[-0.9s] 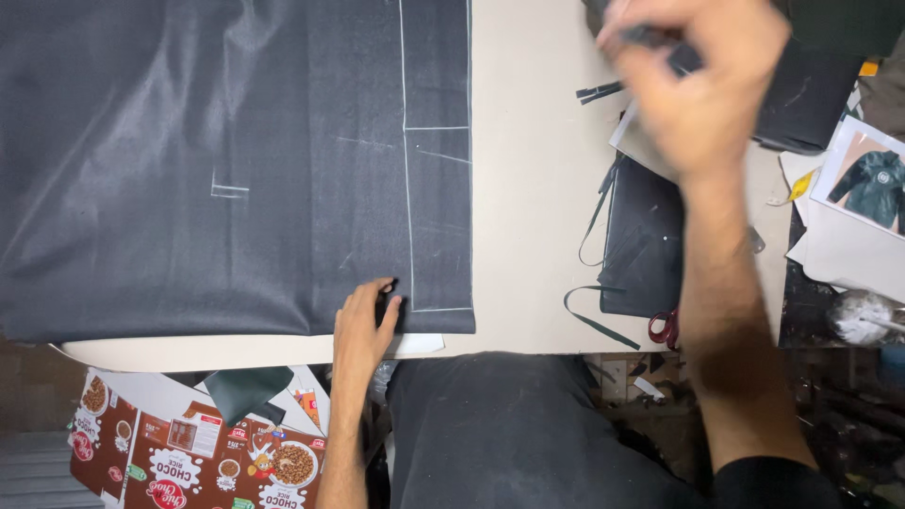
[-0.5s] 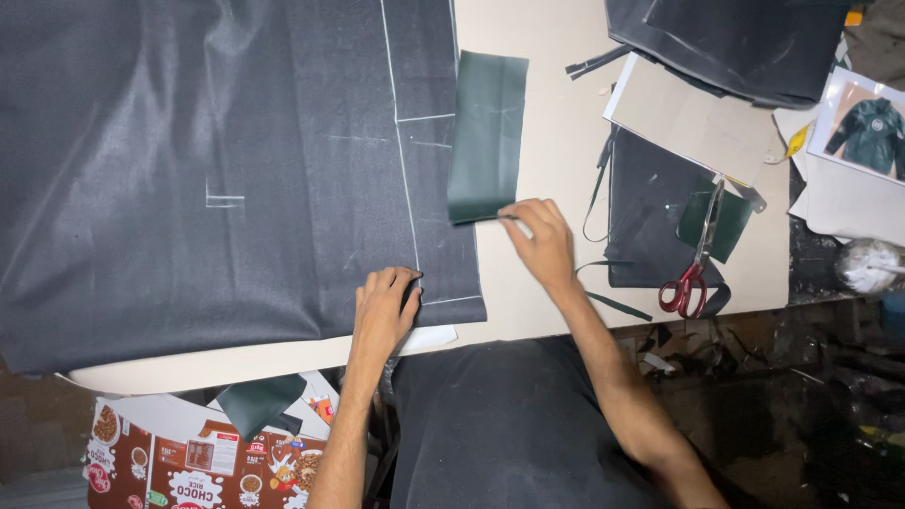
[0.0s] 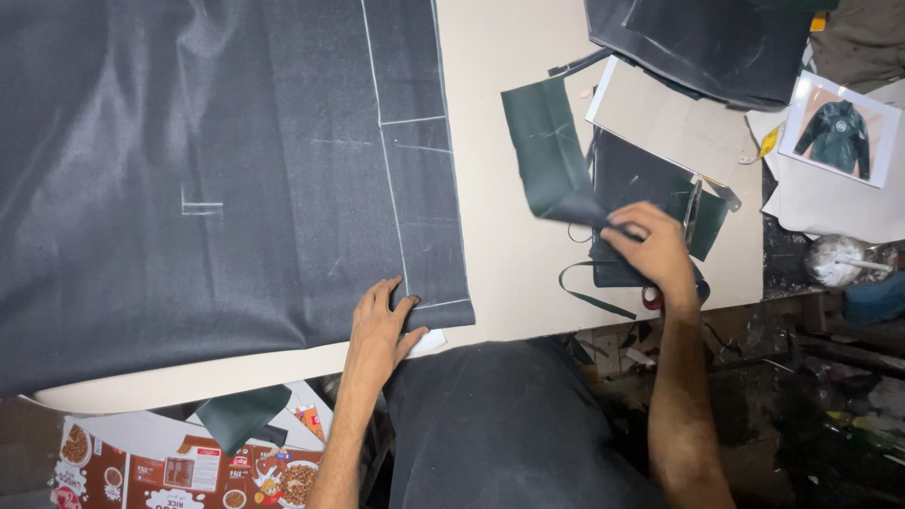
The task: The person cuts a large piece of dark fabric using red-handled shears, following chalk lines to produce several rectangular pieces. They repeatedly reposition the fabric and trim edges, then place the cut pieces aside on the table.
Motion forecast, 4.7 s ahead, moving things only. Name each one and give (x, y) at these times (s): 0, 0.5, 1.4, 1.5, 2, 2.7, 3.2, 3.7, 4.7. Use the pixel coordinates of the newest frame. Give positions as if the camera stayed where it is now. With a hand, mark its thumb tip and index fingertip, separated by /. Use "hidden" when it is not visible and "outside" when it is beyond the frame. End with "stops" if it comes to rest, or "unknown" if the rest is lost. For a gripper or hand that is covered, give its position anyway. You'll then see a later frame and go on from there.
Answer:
large dark fabric sheet with green reverse and chalk lines: (219, 184) (219, 184) (192, 153) (190, 151) (236, 177) (236, 192) stops
rectangular green fabric piece: (549, 153) (550, 206) (549, 225) (549, 225) (549, 225) (543, 222) (491, 35) outside (415, 37)
left hand: (425, 330)/(415, 297) (400, 273)/(393, 249) unknown
right hand: (606, 232)/(609, 221) (578, 277)/(584, 264) (588, 290)/(590, 280) (584, 290)/(589, 279) (585, 285)/(588, 278) (581, 265)/(595, 245) outside (427, 58)/(435, 22) (443, 87)/(441, 58)

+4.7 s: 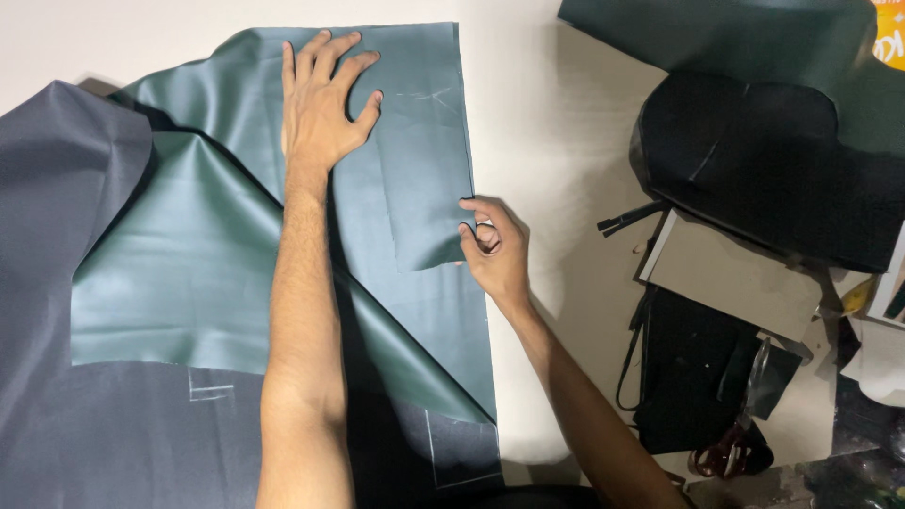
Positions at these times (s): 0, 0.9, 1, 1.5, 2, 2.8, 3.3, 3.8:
beige cardboard template with white edge: (733, 280) (733, 280) (733, 280) (733, 280) (715, 252) (636, 318) (572, 315) (491, 210)
left hand: (378, 99)/(376, 62) (386, 102)/(382, 66) (391, 98)/(387, 61) (413, 324)/(396, 297) (465, 391)/(456, 366) (506, 368)/(488, 333) (475, 365)/(469, 356) (430, 306)/(414, 305)
right hand: (465, 227)/(463, 202) (468, 243)/(477, 238) (473, 239)/(481, 234) (764, 292)/(789, 287) (795, 294)/(794, 290) (803, 287)/(789, 278) (700, 259)/(695, 265) (593, 114)/(599, 115)

